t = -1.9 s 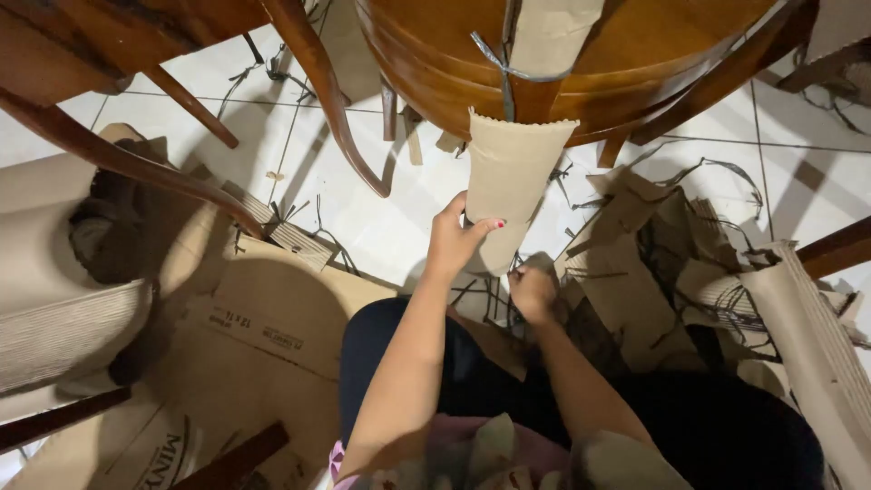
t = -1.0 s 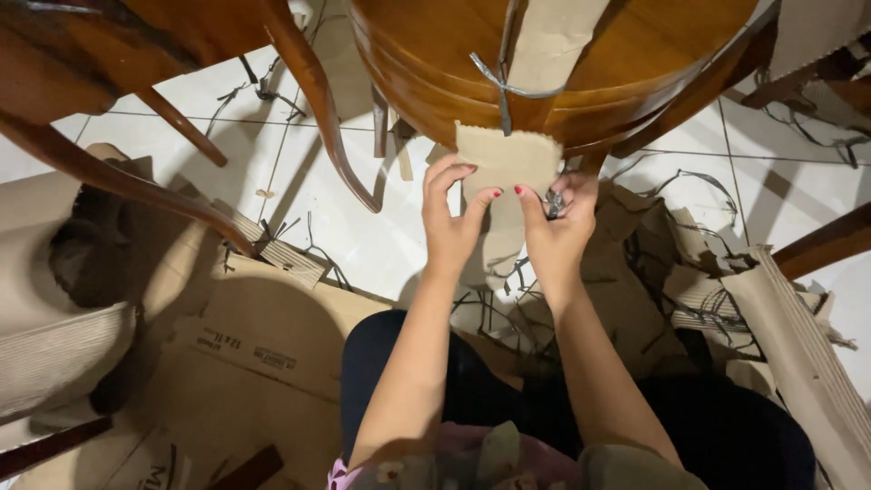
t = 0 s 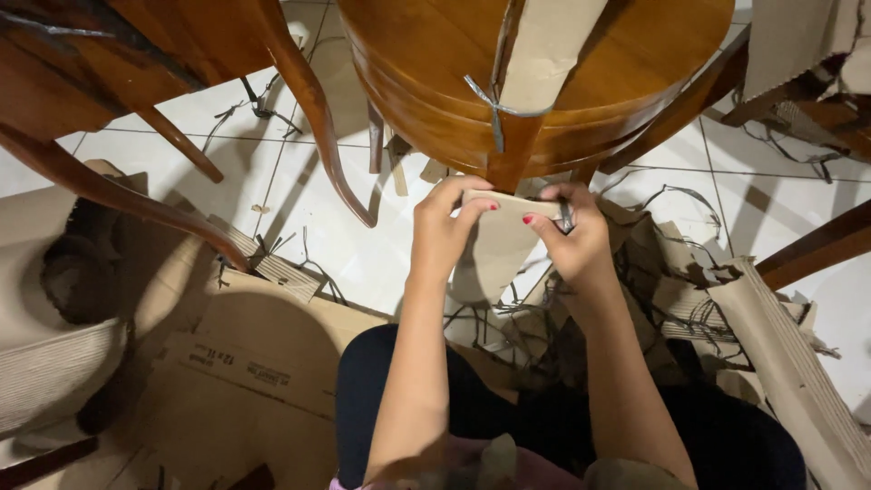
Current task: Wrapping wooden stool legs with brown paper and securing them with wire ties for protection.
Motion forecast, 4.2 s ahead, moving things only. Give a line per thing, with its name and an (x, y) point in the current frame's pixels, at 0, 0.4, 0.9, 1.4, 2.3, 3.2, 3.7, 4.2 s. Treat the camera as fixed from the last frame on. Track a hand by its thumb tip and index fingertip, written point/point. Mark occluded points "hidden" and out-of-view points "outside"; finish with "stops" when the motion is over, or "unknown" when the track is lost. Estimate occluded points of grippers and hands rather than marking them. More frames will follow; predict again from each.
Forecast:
brown corrugated paper sheet: (501, 242) (501, 221) (503, 213) (492, 232) (490, 224) (495, 230) (490, 231) (494, 215)
dark gray tie: (565, 216) (557, 210) (552, 220) (538, 218) hidden (530, 208) (492, 197) (482, 227)
left hand: (497, 202)/(490, 184) (474, 188)/(464, 181) (486, 202)/(465, 187) (494, 210)/(468, 188) (493, 209)/(453, 193) (495, 212)/(462, 210) (466, 201)/(439, 175) (472, 216)/(477, 197)
right hand: (525, 217)/(545, 199) (535, 199)/(543, 194) (531, 195)/(538, 193) (525, 207)/(519, 188) (616, 241)/(620, 246) (525, 212)/(524, 212) (528, 207)/(524, 205) (531, 201)/(534, 211)

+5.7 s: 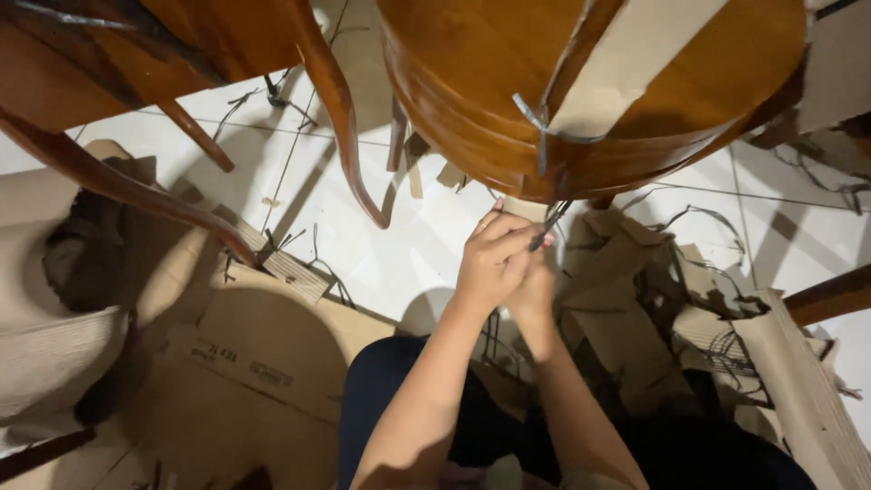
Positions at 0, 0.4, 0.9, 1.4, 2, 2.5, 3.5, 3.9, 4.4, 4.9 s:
brown corrugated paper sheet: (524, 212) (514, 253) stops
dark gray tie: (544, 227) (531, 224) (529, 239) (523, 236) (524, 235) (526, 235) (520, 250) (525, 245) (521, 224) (523, 224)
left hand: (530, 234)/(544, 233) (535, 226)/(528, 251) (520, 227)/(529, 235) (523, 262)/(522, 254) (520, 255)/(519, 258) (526, 254)/(525, 251) (513, 248)/(510, 245) (511, 245)/(507, 249) (467, 215)/(471, 224) (501, 224)/(502, 216)
right hand: (498, 265)/(524, 246) (554, 240)/(560, 224) (533, 259)/(535, 254) (525, 241)/(520, 227) (519, 245)/(539, 229) (531, 233)/(555, 214) (572, 272)/(567, 262) (554, 268)/(548, 272) (563, 240)/(559, 248) (549, 230)/(538, 243)

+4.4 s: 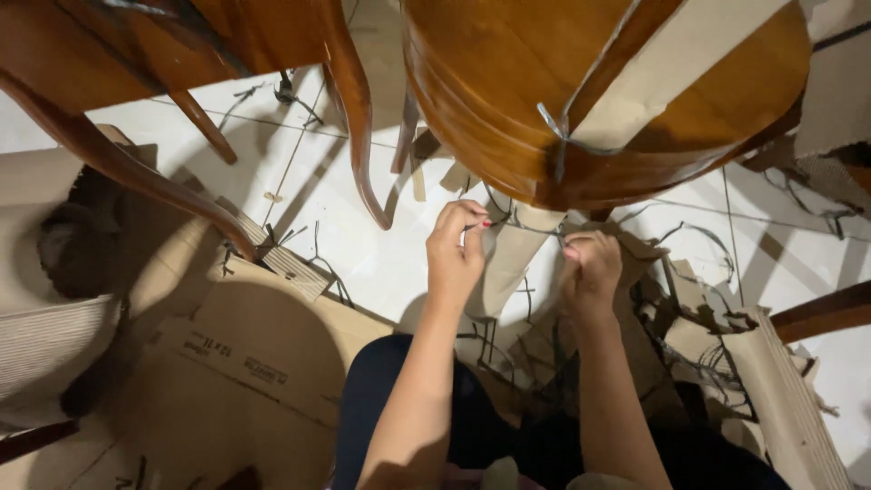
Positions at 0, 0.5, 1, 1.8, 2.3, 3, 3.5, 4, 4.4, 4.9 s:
dark gray tie: (531, 229) (533, 229) (557, 236) (547, 221) (547, 223) (541, 225) (541, 231) (532, 236) (534, 228) (533, 224)
left hand: (480, 217)/(484, 225) (511, 228)/(512, 220) (550, 231)/(548, 226) (544, 233)/(547, 232) (538, 238)/(536, 213) (539, 232)/(516, 215) (533, 239)/(508, 229) (509, 250)/(498, 263) (502, 241)/(481, 251) (502, 344)/(506, 364)
right hand: (571, 246)/(566, 254) (559, 235)/(546, 248) (580, 266)/(564, 271) (551, 233)/(556, 229) (547, 229)/(551, 226) (543, 234)/(548, 229) (537, 246)/(541, 240) (537, 249)/(539, 244) (552, 233)/(555, 229) (519, 335)/(520, 329)

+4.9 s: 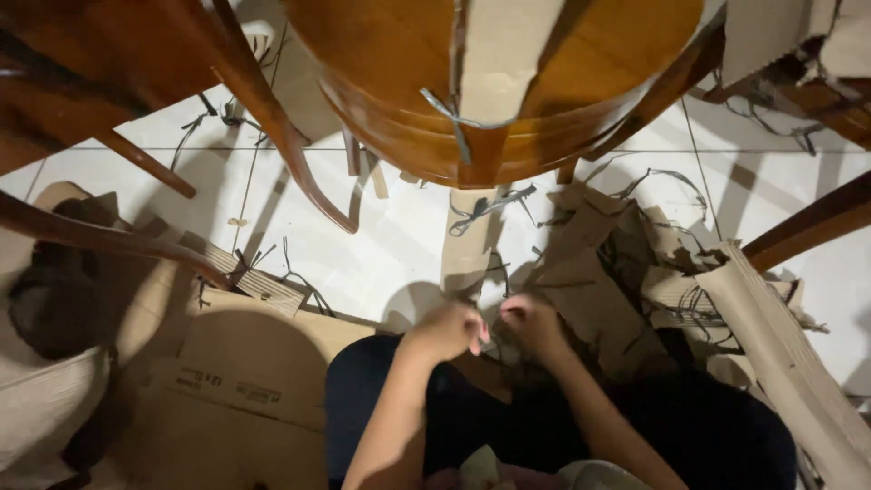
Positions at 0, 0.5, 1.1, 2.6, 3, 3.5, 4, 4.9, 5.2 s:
dark gray tie: (501, 293) (486, 309) (508, 277) (429, 237) (504, 232) (497, 242) (497, 254) (481, 279) (478, 269)
left hand: (478, 326)/(485, 346) (489, 345)/(480, 322) (490, 272)/(492, 280) (422, 233)/(423, 230) (442, 220)/(450, 217) (452, 227)/(454, 228) (433, 249)/(432, 250) (470, 280)/(487, 271) (467, 268)/(475, 270)
right hand: (502, 312)/(502, 306) (502, 290)/(499, 279) (538, 285)/(528, 278) (546, 218)/(544, 228) (513, 222)/(509, 221) (503, 234)/(506, 227) (507, 266)/(507, 255) (478, 298)/(472, 293) (480, 271)/(476, 259)

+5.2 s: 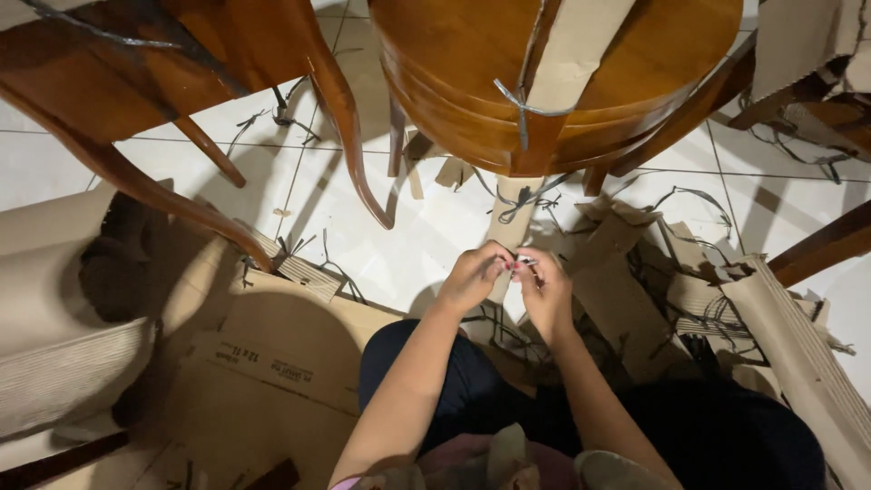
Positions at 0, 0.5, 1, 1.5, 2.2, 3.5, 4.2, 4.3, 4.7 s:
dark gray tie: (517, 263) (492, 252) (498, 264) (483, 255) (480, 253) (497, 253) stops
left hand: (505, 263)/(513, 264) (498, 250)/(491, 245) (490, 257)/(488, 263) (445, 243)/(456, 238) (466, 259)/(473, 256) (495, 256)/(494, 263) (493, 267)/(472, 232) (489, 261)/(463, 228) (500, 267)/(474, 249)
right hand: (520, 265)/(517, 252) (506, 267)/(498, 268) (503, 271)/(500, 263) (501, 274)/(496, 282) (506, 278)/(504, 284) (504, 260)/(501, 258) (507, 260)/(499, 261) (508, 261)/(500, 257) (501, 265)/(494, 264)

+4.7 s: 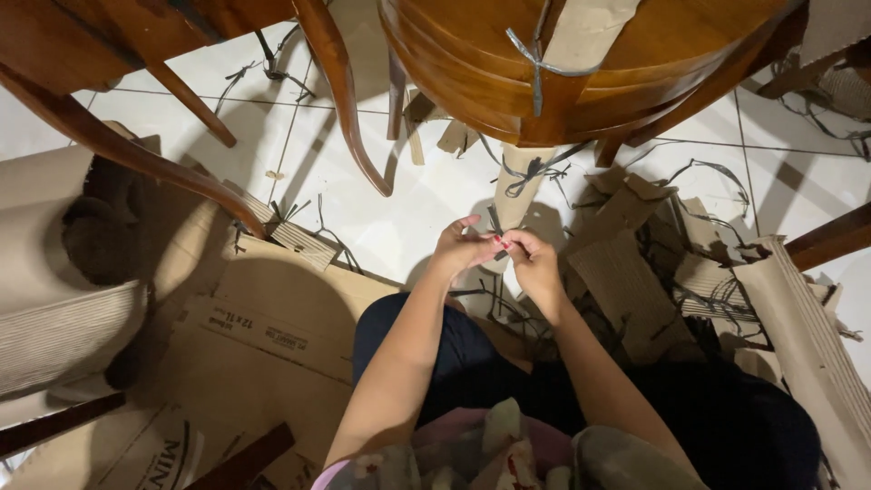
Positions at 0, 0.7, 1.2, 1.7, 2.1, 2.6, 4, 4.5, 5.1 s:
thin dark tie: hidden hidden hidden (492, 293) (499, 286) (522, 267) (592, 258) (537, 240) (519, 261)
left hand: (503, 242)/(477, 221) (481, 231)/(467, 229) (470, 242)/(461, 234) (468, 270)/(473, 267) (484, 275)/(491, 272) (499, 258)/(498, 272) (468, 257)/(466, 254) (469, 238)/(466, 231) (463, 270)/(455, 270)
right hand: (505, 240)/(497, 239) (517, 239)/(512, 234) (542, 260)/(548, 247) (504, 297)/(508, 296) (506, 292)/(512, 285) (555, 275)/(554, 269) (620, 271)/(617, 265) (524, 238)/(522, 231) (524, 267)/(517, 263)

